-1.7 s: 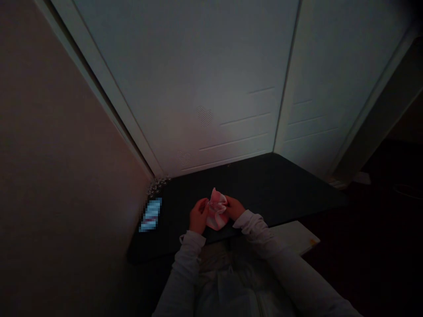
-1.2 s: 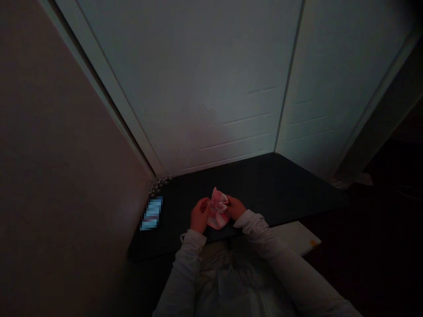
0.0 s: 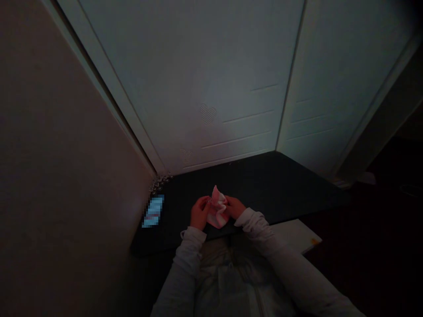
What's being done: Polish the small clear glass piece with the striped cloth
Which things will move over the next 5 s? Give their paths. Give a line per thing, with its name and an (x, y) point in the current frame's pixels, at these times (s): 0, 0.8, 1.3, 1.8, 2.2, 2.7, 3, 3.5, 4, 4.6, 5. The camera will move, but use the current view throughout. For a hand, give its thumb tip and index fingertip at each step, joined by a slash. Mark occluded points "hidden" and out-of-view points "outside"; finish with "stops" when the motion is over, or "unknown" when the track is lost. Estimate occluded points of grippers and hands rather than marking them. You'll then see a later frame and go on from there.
pink and white striped cloth: (219, 209) (219, 210) (218, 210) (218, 210) (219, 211) (219, 210) (219, 210) (219, 210) (219, 211) (220, 178) (213, 151)
small clear stemmed glass: (215, 205) (214, 205) (215, 206) (215, 206) (214, 205) (214, 206) (214, 206) (215, 205) (215, 206) (212, 169) (208, 147)
right hand: (215, 204)/(214, 200) (217, 200)/(216, 196) (215, 205)/(214, 201) (216, 204)/(214, 199) (217, 201)/(215, 197) (217, 201)/(216, 197) (217, 201)/(216, 197) (215, 203)/(213, 199) (217, 201)/(215, 197) (212, 170)/(213, 172) (206, 147)/(205, 148)

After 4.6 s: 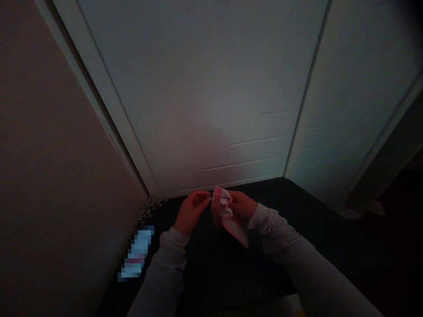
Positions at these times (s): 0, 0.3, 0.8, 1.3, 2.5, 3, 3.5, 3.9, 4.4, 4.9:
pink and white striped cloth: (227, 215) (220, 180) (219, 179) (219, 167) (225, 168) (226, 167) (216, 171) (213, 176) (216, 177) (219, 180)
small clear stemmed glass: (217, 202) (214, 175) (211, 176) (210, 173) (219, 162) (220, 161) (207, 169) (204, 176) (204, 176) (210, 178)
left hand: (210, 198)/(209, 195) (205, 175)/(204, 167) (204, 178)/(205, 174) (203, 180)/(204, 176) unknown
right hand: (217, 203)/(218, 205) (212, 175)/(210, 175) (213, 178)/(212, 177) (212, 165)/(215, 172) (220, 161)/(223, 162) (220, 161)/(222, 161) (209, 169)/(209, 169) (206, 175)/(206, 176) (209, 177)/(209, 175) (214, 181)/(213, 178)

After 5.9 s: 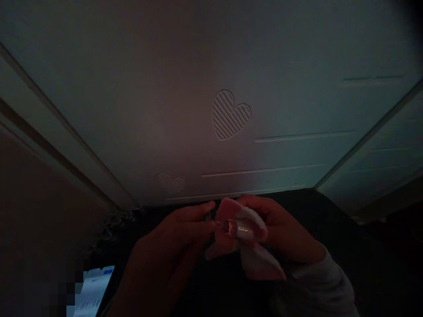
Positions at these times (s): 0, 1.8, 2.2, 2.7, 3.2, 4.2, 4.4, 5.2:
pink and white striped cloth: (246, 238) (235, 211) (226, 207) (227, 209) (217, 232) (208, 242) (213, 250) (217, 249)
small clear stemmed glass: (228, 227) (198, 206) (210, 201) (214, 205) (204, 212) (204, 223) (207, 225) (216, 226)
left hand: (198, 236)/(221, 230) (191, 222)/(182, 208) (204, 215)/(199, 202) (202, 218)/(216, 199) (192, 214)/(193, 206) (210, 228)/(200, 213) (210, 236)/(209, 217) (219, 233)/(220, 222)
right hand: (233, 241)/(232, 225) (242, 185)/(226, 191) (239, 190)/(214, 187) (226, 202)/(209, 197) (202, 223)/(202, 202) (195, 234)/(190, 229) (198, 236)/(189, 236) (201, 230)/(196, 239)

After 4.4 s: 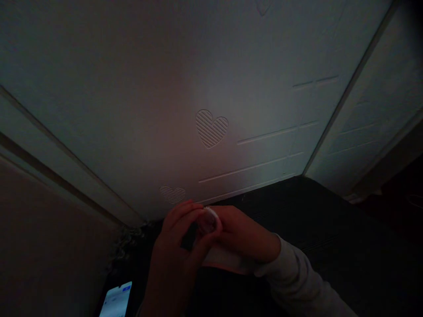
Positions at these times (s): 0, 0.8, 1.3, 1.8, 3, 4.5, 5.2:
pink and white striped cloth: (215, 242) (219, 241) (208, 232) (217, 236) (215, 204) (224, 220) (218, 208)
small clear stemmed glass: (208, 222) (215, 222) (185, 211) (203, 214) (210, 211) (204, 204) (200, 207)
left hand: (210, 229)/(207, 215) (217, 226)/(217, 216) (192, 210)/(187, 203) (204, 219)/(202, 211) (212, 215)/(206, 205) (193, 203)/(195, 201) (199, 210)/(185, 193)
right hand: (202, 234)/(194, 234) (203, 228)/(201, 236) (202, 220)/(191, 206) (206, 217)/(199, 222) (213, 190)/(209, 200) (215, 191)/(209, 194) (217, 187)/(205, 192)

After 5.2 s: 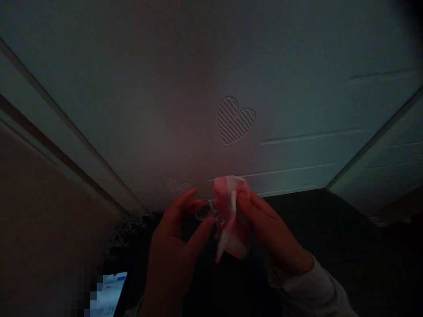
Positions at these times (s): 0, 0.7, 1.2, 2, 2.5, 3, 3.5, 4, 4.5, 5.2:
pink and white striped cloth: (231, 216) (228, 232) (235, 227) (249, 204) (233, 224) (234, 228) (231, 233) (231, 232) (228, 233) (233, 218)
small clear stemmed glass: (210, 210) (215, 215) (213, 214) (223, 210) (221, 215) (218, 214) (216, 212) (215, 210) (210, 214) (218, 216)
left hand: (209, 214)/(194, 192) (207, 218)/(219, 195) (211, 216)/(206, 194) (215, 222)/(211, 208) (215, 219)/(220, 208) (217, 222)/(216, 208) (215, 217)/(209, 206) (219, 221)/(210, 209) (208, 218)/(204, 209) (220, 220)/(216, 213)
right hand: (234, 191)/(217, 193) (218, 206)/(211, 217) (227, 200)/(228, 214) (265, 174)/(248, 179) (234, 192)/(228, 194) (232, 196)/(228, 193) (228, 202)/(229, 188) (227, 205)/(223, 205) (218, 220)/(215, 210) (222, 213)/(225, 214)

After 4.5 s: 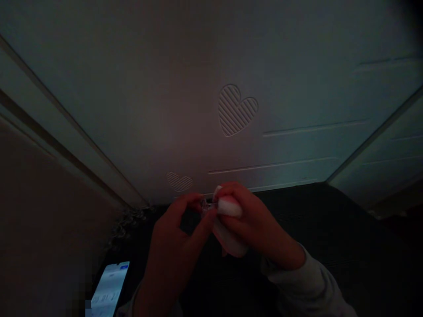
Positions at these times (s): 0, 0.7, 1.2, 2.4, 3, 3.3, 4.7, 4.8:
pink and white striped cloth: (229, 224) (233, 210) (221, 215) (221, 213) (225, 216) (228, 211) (233, 208) (233, 209)
small clear stemmed glass: (210, 205) (219, 207) (209, 209) (206, 207) (213, 215) (213, 211) (218, 202) (218, 202)
left hand: (209, 209)/(204, 201) (220, 211)/(217, 205) (206, 204)/(207, 217) (206, 200)/(196, 229) (220, 216)/(216, 224) (214, 219)/(218, 211) (212, 209)/(219, 198) (214, 209)/(220, 198)
right hand: (219, 212)/(215, 201) (223, 206)/(225, 206) (211, 212)/(214, 215) (213, 209)/(216, 210) (217, 215)/(217, 213) (218, 207)/(221, 194) (228, 201)/(226, 197) (228, 203)/(227, 198)

